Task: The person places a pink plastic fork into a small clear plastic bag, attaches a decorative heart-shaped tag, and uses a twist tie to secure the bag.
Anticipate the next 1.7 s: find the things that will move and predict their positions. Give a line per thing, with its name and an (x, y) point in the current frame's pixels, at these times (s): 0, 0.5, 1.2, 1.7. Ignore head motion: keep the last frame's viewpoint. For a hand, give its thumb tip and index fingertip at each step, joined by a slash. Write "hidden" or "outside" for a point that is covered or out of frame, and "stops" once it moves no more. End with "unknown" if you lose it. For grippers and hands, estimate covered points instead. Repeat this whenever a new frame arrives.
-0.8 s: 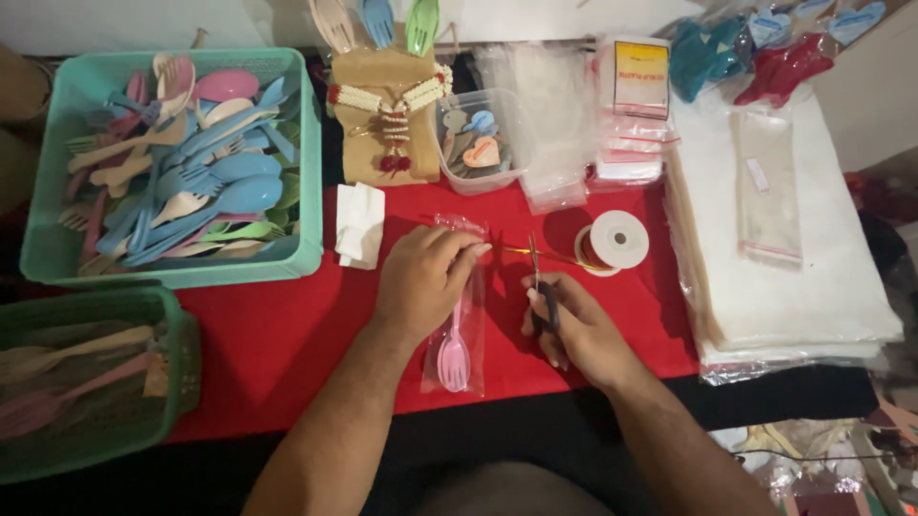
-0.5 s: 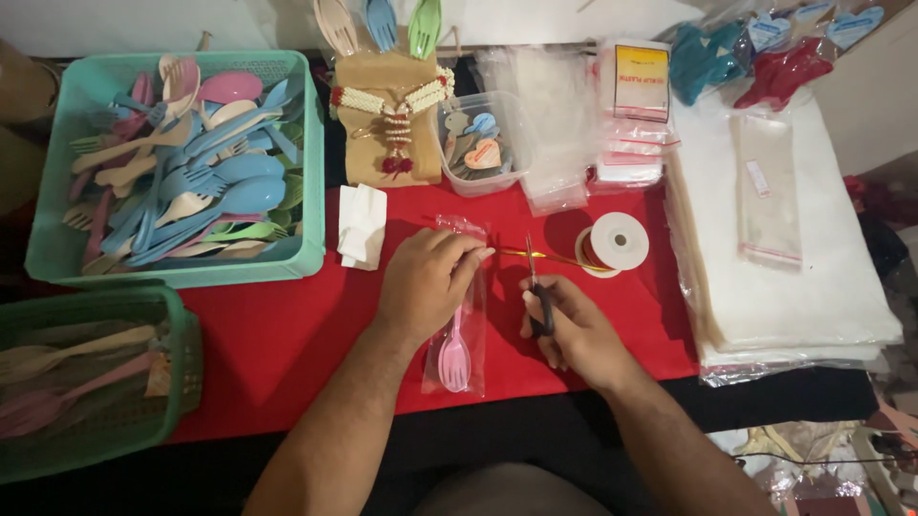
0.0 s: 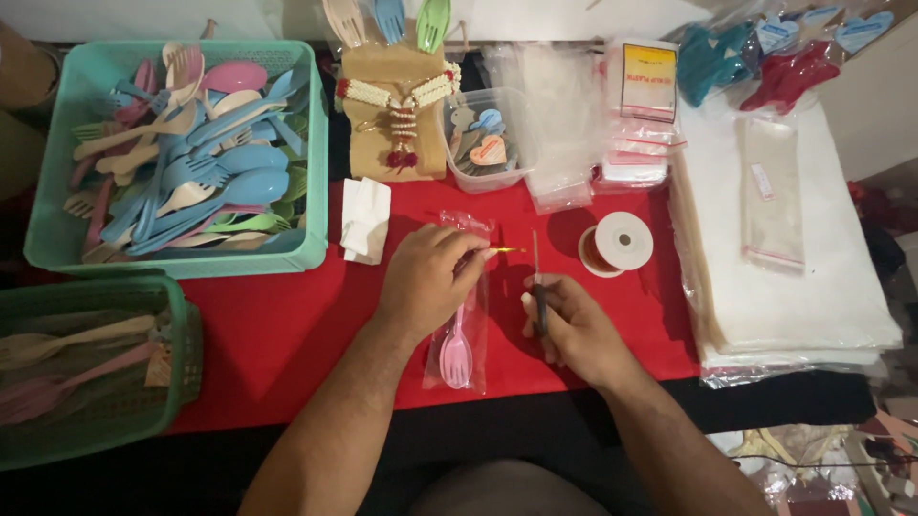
black-handled scissors: (538, 288) (558, 275) (557, 286) (557, 286)
white spool of gold twist tie: (618, 244) (618, 244) (608, 229) (638, 209)
right hand: (530, 300)/(528, 289) (555, 299)/(564, 281) (601, 214)/(624, 207) (553, 207)/(569, 207)

